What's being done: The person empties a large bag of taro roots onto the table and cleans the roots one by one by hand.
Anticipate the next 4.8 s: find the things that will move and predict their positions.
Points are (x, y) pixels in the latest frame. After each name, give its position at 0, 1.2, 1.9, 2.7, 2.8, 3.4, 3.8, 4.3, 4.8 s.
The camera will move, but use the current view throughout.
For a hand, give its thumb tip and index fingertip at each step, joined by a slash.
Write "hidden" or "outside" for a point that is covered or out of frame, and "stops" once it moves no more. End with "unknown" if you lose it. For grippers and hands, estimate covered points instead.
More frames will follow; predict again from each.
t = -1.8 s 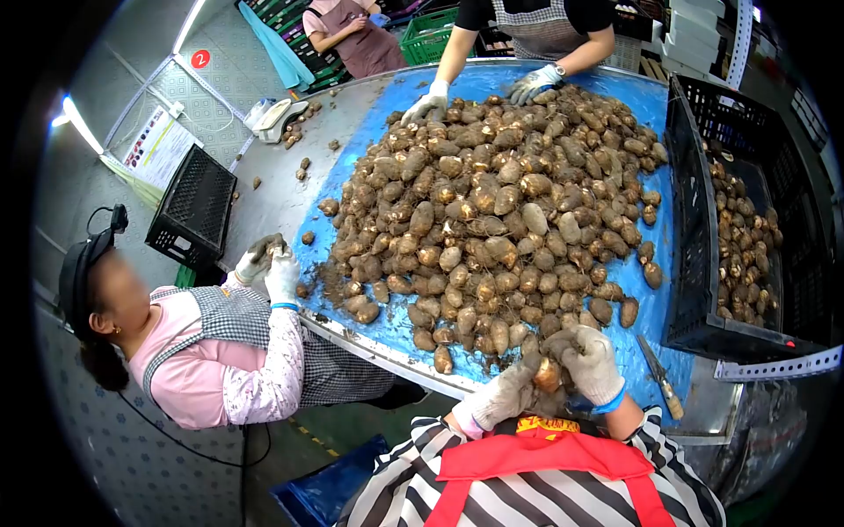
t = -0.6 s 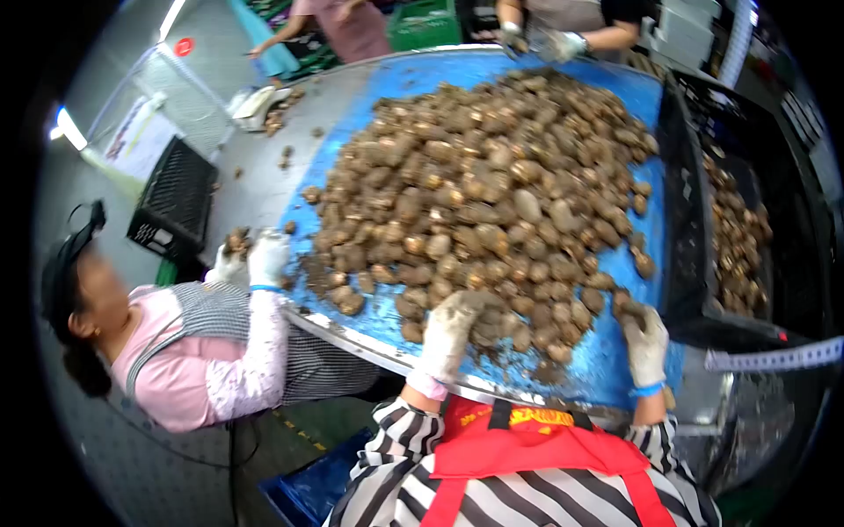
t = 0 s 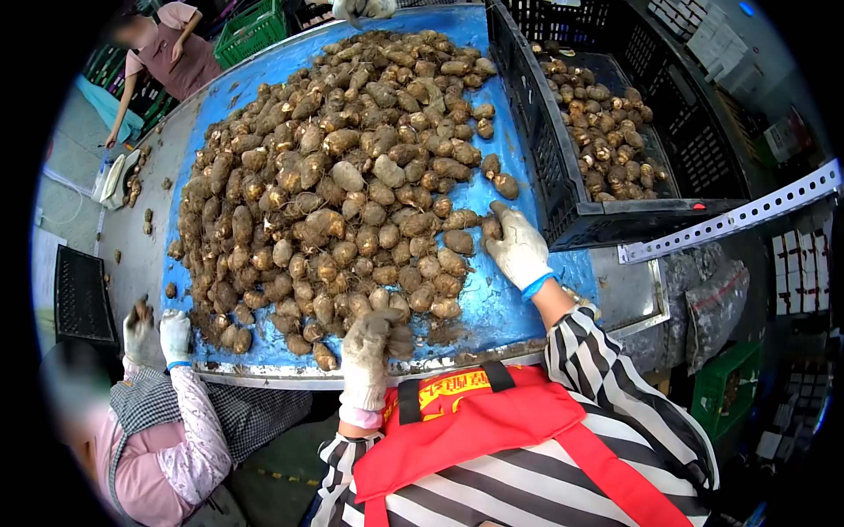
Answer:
orange-brown taro root: (492, 229) (426, 292) (441, 296) (454, 303) (454, 304) (451, 301) (466, 320) stops
left hand: (379, 323)/(392, 315) (401, 303)/(423, 287) (432, 312)/(411, 272) (437, 318)/(430, 291) (437, 319)/(431, 289) (430, 313)/(428, 280) (442, 330)/(441, 295) (435, 317)/(437, 289) (429, 313)/(432, 293)
right hand: (490, 238)/(498, 207) (442, 326)/(416, 300) (460, 292)/(453, 277) (462, 308)/(455, 289) (462, 306)/(456, 284) (472, 310)/(453, 282) (468, 304)/(455, 288) (474, 309)/(454, 290) (463, 301)/(452, 288)

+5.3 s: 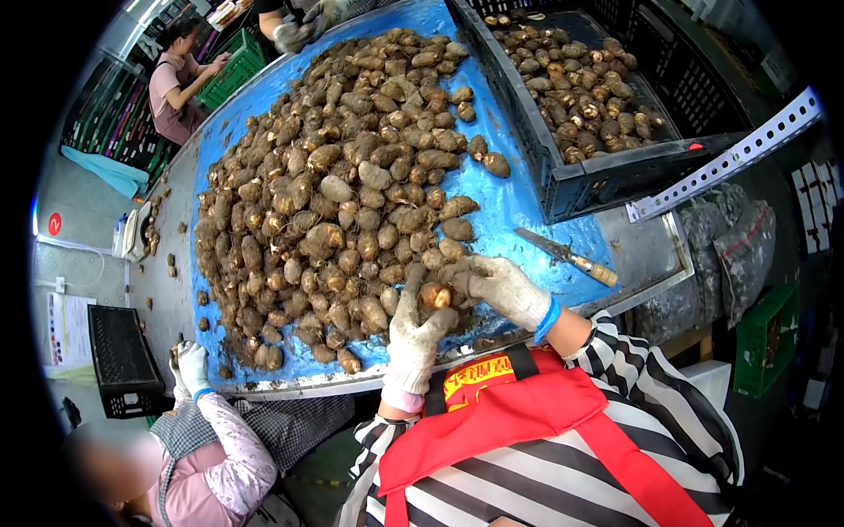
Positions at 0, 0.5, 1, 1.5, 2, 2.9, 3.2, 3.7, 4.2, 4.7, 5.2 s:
orange-brown taro root: (437, 296) (447, 315) (444, 316) (442, 311) (441, 313) (448, 320) (443, 314) (442, 314) (447, 316) (436, 315) (435, 317)
left hand: (451, 312)/(421, 271) (461, 329)/(420, 274) (457, 327)/(412, 266) (453, 331)/(413, 271) (450, 332)/(413, 268) (456, 341)/(420, 272) (453, 339)/(418, 270) (449, 337)/(417, 272) (454, 341)/(417, 273) (448, 344)/(427, 283) (447, 343)/(424, 288)
right hand: (457, 285)/(443, 281) (450, 291)/(443, 279) (453, 321)/(442, 310) (465, 302)/(444, 277) (465, 292)/(451, 281) (463, 296)/(451, 282) (467, 287)/(451, 274) (471, 270)/(464, 262) (460, 288)/(449, 275) (460, 300)/(444, 274) (468, 280)/(457, 270)

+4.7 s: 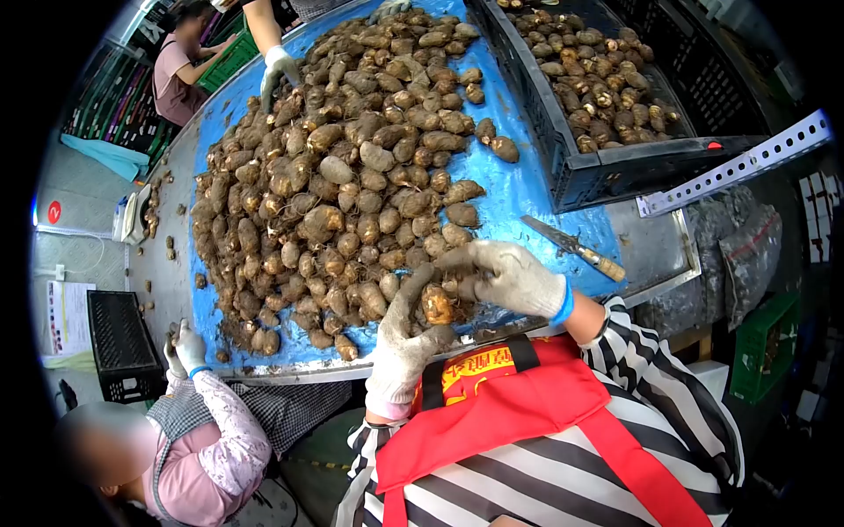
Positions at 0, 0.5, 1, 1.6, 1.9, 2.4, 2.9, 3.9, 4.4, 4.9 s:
left hand: (448, 336)/(429, 271) (447, 336)/(425, 276) (447, 331)/(427, 274) (437, 325)/(421, 274) (442, 320)/(422, 276) (441, 316)/(427, 275) (436, 321)/(422, 281) (429, 313)/(425, 278) (416, 316)/(416, 275) (445, 321)/(416, 271)
right hand: (462, 291)/(447, 262) (471, 269)/(460, 257) (469, 271)/(457, 263) (462, 274)/(455, 256) (451, 320)/(435, 296) (466, 304)/(450, 278) (464, 276)/(459, 269) (460, 305)/(440, 291) (474, 278)/(466, 261) (459, 276)/(456, 264)

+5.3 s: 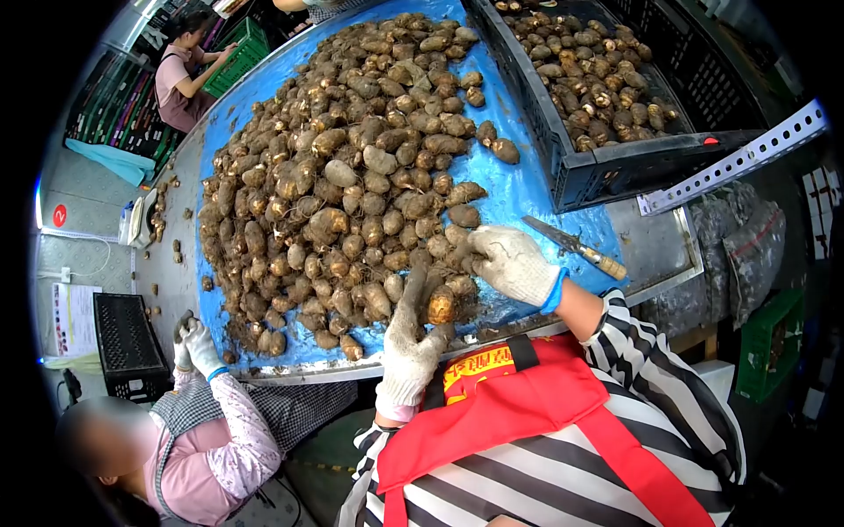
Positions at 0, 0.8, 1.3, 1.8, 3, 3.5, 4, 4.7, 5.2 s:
orange-brown taro root: (440, 306) (428, 292) (416, 300) hidden hidden hidden hidden hidden hidden
brown taro root with a pale tip: hidden hidden (458, 286) (458, 286) (456, 307) (461, 301) (466, 302) (480, 314) (483, 329)
left hand: (446, 332)/(419, 272) (402, 299)/(424, 272) (383, 306)/(408, 291) (184, 248)/(211, 224) (458, 316)/(451, 289) (466, 313)/(451, 278) (473, 315)/(457, 281) (489, 329)/(472, 296) (483, 351)/(485, 311)
right hand: (471, 263)/(467, 252) (482, 293)/(466, 269) (486, 270)/(479, 266) (501, 285)/(494, 269) (473, 302)/(468, 296) (486, 313)/(476, 290) (512, 292)/(504, 284) (509, 308)/(500, 302) (510, 301)/(503, 291)

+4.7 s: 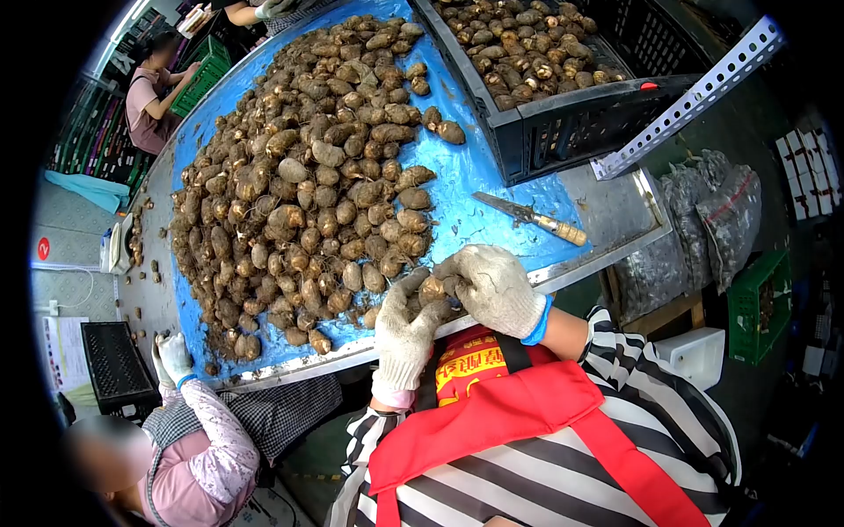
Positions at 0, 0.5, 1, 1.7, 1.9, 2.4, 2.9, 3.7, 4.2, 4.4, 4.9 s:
brown taro root with a pale tip: (433, 290) (439, 305) (439, 299) (444, 300) (449, 295) (463, 269) (440, 280) (444, 282) (437, 279) (443, 294) (440, 299)
left hand: (442, 302)/(424, 273) (438, 325)/(437, 285) (424, 303)/(428, 281) (446, 317)/(431, 270) (448, 311)/(420, 258) (449, 308)/(426, 261) (434, 288)/(436, 266) (442, 293)/(438, 264) (445, 295)/(419, 254) (450, 305)/(421, 256) (445, 308)/(418, 255)
right hand: (459, 279)/(448, 273) (466, 275)/(457, 267) (453, 298)/(440, 284) (460, 292)/(446, 282) (464, 283)/(459, 280) (473, 266)/(470, 260) (466, 265)/(456, 259) (462, 270)/(458, 265) (464, 278)/(452, 259) (450, 291)/(438, 275) (448, 296)/(439, 288)

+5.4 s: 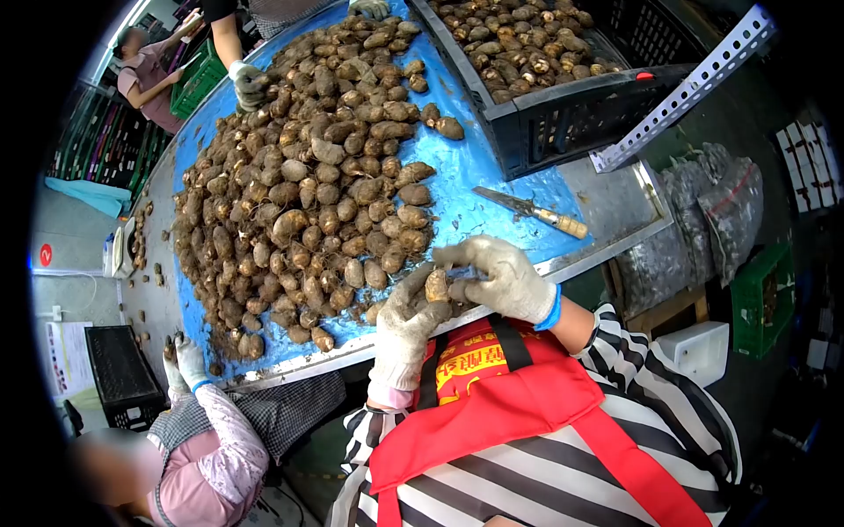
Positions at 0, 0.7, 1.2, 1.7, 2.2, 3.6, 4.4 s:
brown taro root with a pale tip: (437, 286) (434, 288) (431, 282) (407, 273) (425, 278) (315, 288) hidden
left hand: (444, 306)/(430, 268) (441, 308)/(422, 264) (433, 302)/(424, 262) (397, 286)/(397, 255) (403, 284)/(423, 259) (289, 298)/(314, 285) (357, 284)/(372, 279)
right hand: (456, 285)/(443, 267) (455, 292)/(459, 286) (460, 279)/(443, 253) (474, 269)/(466, 262) (467, 241)/(463, 237) (465, 275)/(466, 275) (419, 225)/(412, 204)

